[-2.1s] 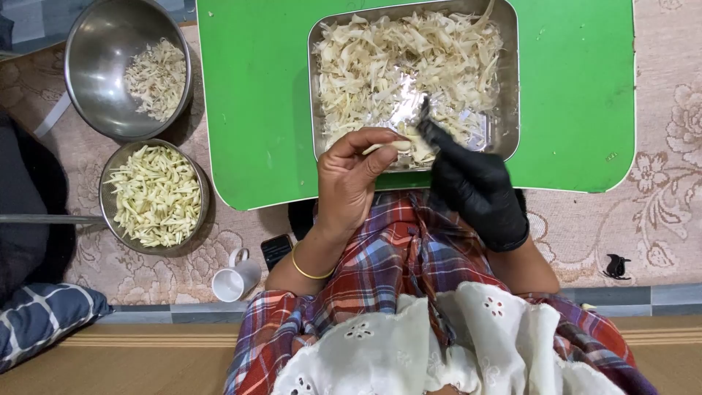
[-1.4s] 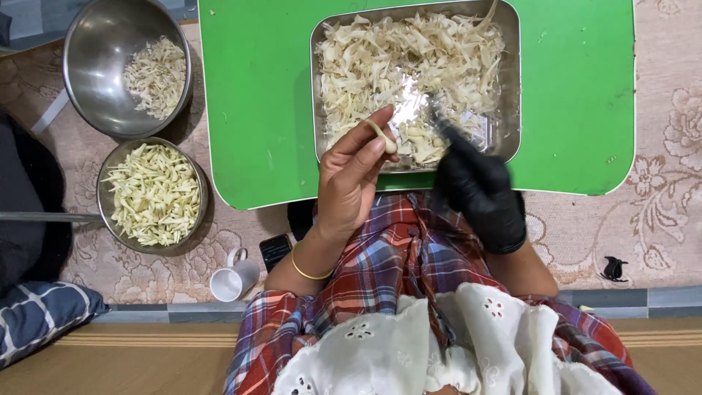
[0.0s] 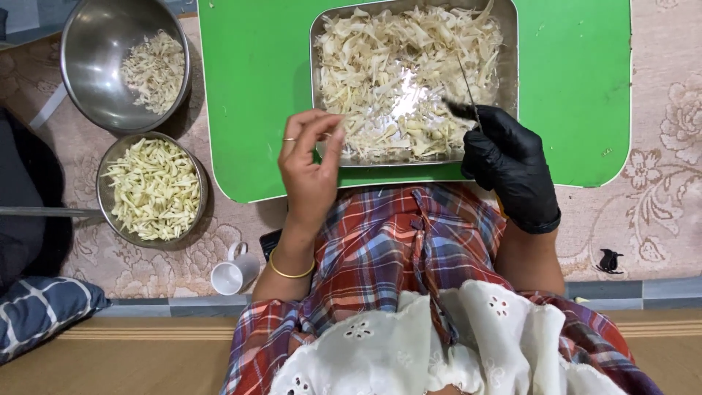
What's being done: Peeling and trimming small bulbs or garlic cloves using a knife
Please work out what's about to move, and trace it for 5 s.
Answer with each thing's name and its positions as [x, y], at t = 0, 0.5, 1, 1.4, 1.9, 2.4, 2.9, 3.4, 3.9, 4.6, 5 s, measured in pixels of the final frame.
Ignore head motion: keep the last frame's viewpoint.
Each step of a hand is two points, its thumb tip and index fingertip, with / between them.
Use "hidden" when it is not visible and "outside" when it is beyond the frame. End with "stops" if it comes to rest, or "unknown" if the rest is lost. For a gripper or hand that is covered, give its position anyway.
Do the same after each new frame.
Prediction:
yellow-handled knife: [475, 110] [463, 101] [407, 135] [482, 105] [401, 105] [315, 147] [310, 142] [308, 139] [304, 145] [425, 91] [481, 84]
slender pale garlic clove: [341, 123] [271, 118] [258, 114] [271, 85] [287, 110] [306, 145] [307, 139] hidden hidden hidden hidden
left hand: [344, 126]/[345, 113] [275, 127]/[271, 118] [261, 121]/[258, 112] [271, 99]/[266, 78] [288, 122]/[283, 103] [303, 149]/[306, 140] [303, 153]/[307, 139] [301, 153]/[307, 142] [196, 144]/[192, 134] [284, 148]/[280, 135] [321, 145]/[318, 146]
right hand: [471, 132]/[465, 111] [454, 123]/[450, 109] [410, 162]/[397, 151] [488, 143]/[481, 129] [411, 147]/[400, 96] [356, 191]/[327, 149] [334, 199]/[332, 180] [340, 210]/[331, 170] [337, 211]/[328, 177] [436, 134]/[426, 78] [480, 126]/[488, 69]

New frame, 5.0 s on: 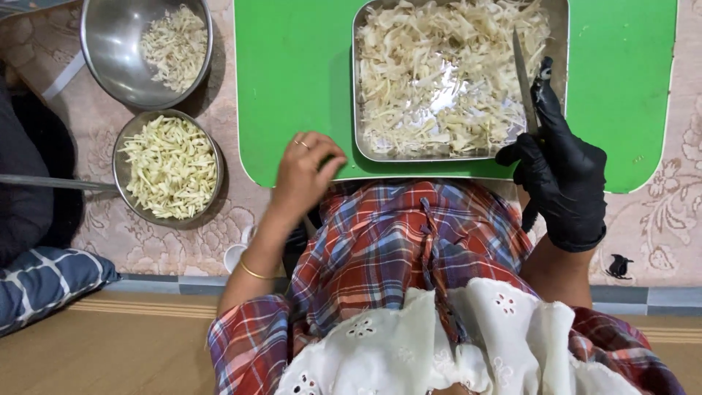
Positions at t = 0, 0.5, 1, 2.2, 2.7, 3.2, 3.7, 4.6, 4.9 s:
yellow-handled knife: [528, 104] [527, 103] [522, 101] [492, 101] [485, 119] [530, 95] [494, 87] [471, 90] [489, 109]
left hand: [342, 154]/[339, 154] [353, 152]/[349, 152] [406, 174]/[406, 174] [460, 104]/[457, 99] [497, 75]/[488, 66] [418, 108]/[429, 101] [449, 116]/[441, 110] [436, 113]/[431, 112] [409, 95]/[413, 83]
right hand: [522, 149]/[538, 89] [526, 149]/[538, 89] [517, 140]/[531, 87] [485, 143]/[500, 94] [489, 143]/[509, 81] [529, 130]/[508, 103] [475, 120]/[475, 109] [453, 121]/[458, 125] [459, 111]/[466, 123]

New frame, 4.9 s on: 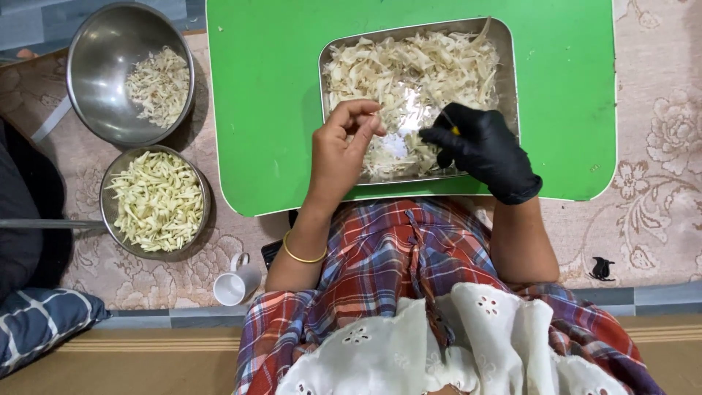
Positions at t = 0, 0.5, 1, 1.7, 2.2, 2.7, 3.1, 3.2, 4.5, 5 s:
yellow-handled knife: [451, 125] [417, 136] [458, 107] [449, 108] [426, 122] [415, 140] [423, 144] [423, 140] [439, 147] [442, 150]
slender pale garlic clove: hidden hidden hidden hidden [420, 132] [412, 142] [417, 140] [419, 143] stops
left hand: [377, 118]/[379, 108] [394, 131]/[402, 126] [405, 115]/[382, 131] [389, 124]/[401, 78] [424, 136]/[426, 125] [414, 150]/[421, 156] [414, 149]/[423, 137] [414, 151]/[423, 139] [418, 155]/[424, 141] [412, 154]/[408, 142]
right hand: [424, 129]/[432, 140] [437, 154]/[415, 128] [475, 120]/[454, 95] [471, 127]/[445, 99] [447, 147]/[427, 120] [440, 175]/[428, 138] [448, 174]/[431, 147] [450, 175]/[433, 150] [458, 169]/[440, 147] [462, 173]/[444, 150]

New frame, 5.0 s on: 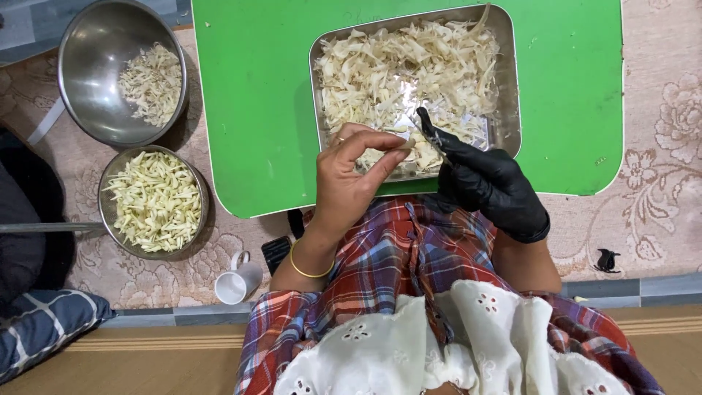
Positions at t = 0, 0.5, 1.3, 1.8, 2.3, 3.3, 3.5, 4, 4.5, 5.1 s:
yellow-handled knife: [437, 148] [421, 148] [460, 119] [447, 113] [326, 183] [317, 175] [310, 174] [323, 182] [452, 119] [510, 133]
slender pale garlic clove: [407, 145] [396, 141] [408, 150] [384, 132] [314, 175] hidden hidden [263, 166] hidden hidden
left hand: [406, 154]/[401, 142] [402, 152]/[401, 139] [411, 156]/[412, 140] [371, 138]/[378, 127] [314, 184]/[317, 178] [313, 187]/[318, 179] [312, 187]/[315, 180] [265, 172]/[263, 169] [153, 189]/[153, 185] [399, 117]/[402, 117]
right hand: [457, 171]/[439, 148] [446, 180]/[426, 158] [468, 152]/[457, 126] [460, 137]/[444, 105] [369, 225]/[346, 197] [370, 230]/[337, 182] [352, 230]/[330, 190] [384, 229]/[344, 198] [465, 152]/[459, 101] [515, 145]/[487, 134]

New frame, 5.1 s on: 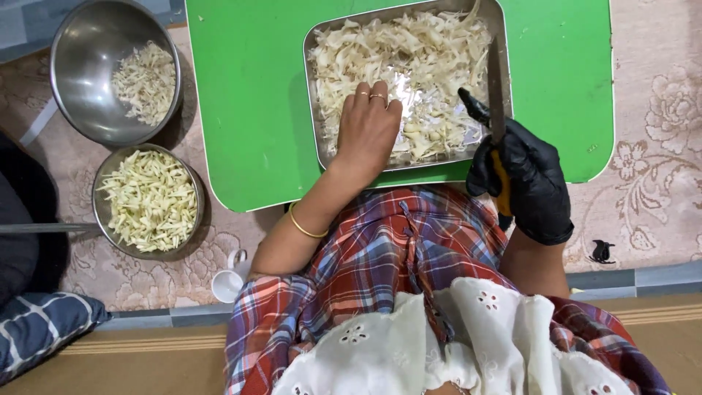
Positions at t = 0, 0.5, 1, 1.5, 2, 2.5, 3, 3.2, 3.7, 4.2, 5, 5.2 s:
yellow-handled knife: [498, 126] [408, 141] [405, 142] [424, 128] [401, 145] [428, 125] [424, 141] [400, 153] [394, 134] [421, 138] [423, 131] [401, 160]
slender pale garlic clove: hidden [393, 133] [391, 142] [401, 145] [390, 146] [397, 143] [397, 147] [390, 144] [395, 150] [371, 137] [384, 156] [379, 159]
left hand: [388, 113]/[391, 112] [394, 142]/[400, 131] [390, 144]/[398, 127] [395, 156]/[400, 140] [391, 150]/[393, 140] [394, 151]/[397, 138] [393, 153]/[397, 143] [394, 155]/[399, 142] [401, 158]/[399, 147] [371, 143]/[359, 127] [389, 165]/[373, 162] [386, 170]/[369, 165]
right hand: [503, 138]/[475, 127] [419, 161]/[416, 102] [418, 177]/[412, 134] [448, 156]/[430, 132] [426, 178]/[410, 146] [441, 157]/[431, 128] [440, 173]/[421, 148] [429, 186]/[410, 146] [418, 171]/[408, 141] [430, 167]/[422, 126] [433, 171]/[424, 140] [413, 193]/[410, 149]

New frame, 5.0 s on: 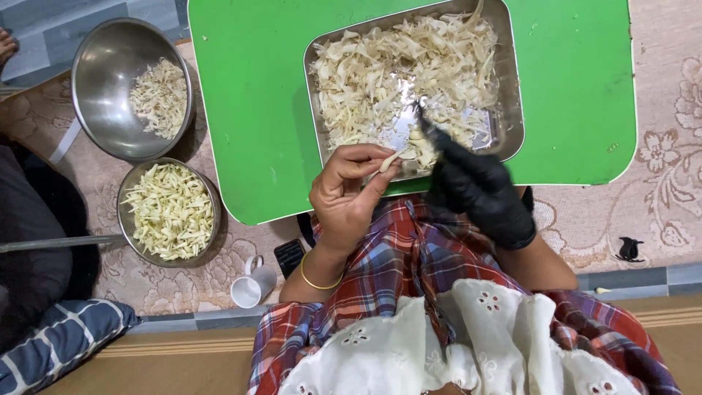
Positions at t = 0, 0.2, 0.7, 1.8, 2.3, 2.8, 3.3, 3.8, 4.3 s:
yellow-handled knife: [430, 134] [408, 164] [402, 166] [394, 162] [446, 119] [401, 165] [392, 166] [407, 146] [438, 132]
left hand: [396, 170]/[379, 168] [392, 175]/[375, 171] [398, 182]/[381, 183] [382, 164]/[374, 156] [387, 161]/[387, 141] [382, 163]/[391, 151] [376, 166]/[391, 153] [375, 161]/[393, 150] [379, 158]/[399, 157]
right hand: [441, 173]/[431, 143] [422, 196]/[417, 152] [428, 188]/[424, 139] [418, 193]/[401, 156] [437, 167]/[440, 120] [415, 192]/[417, 153] [417, 185]/[412, 150] [426, 179]/[416, 140] [441, 169]/[434, 126]

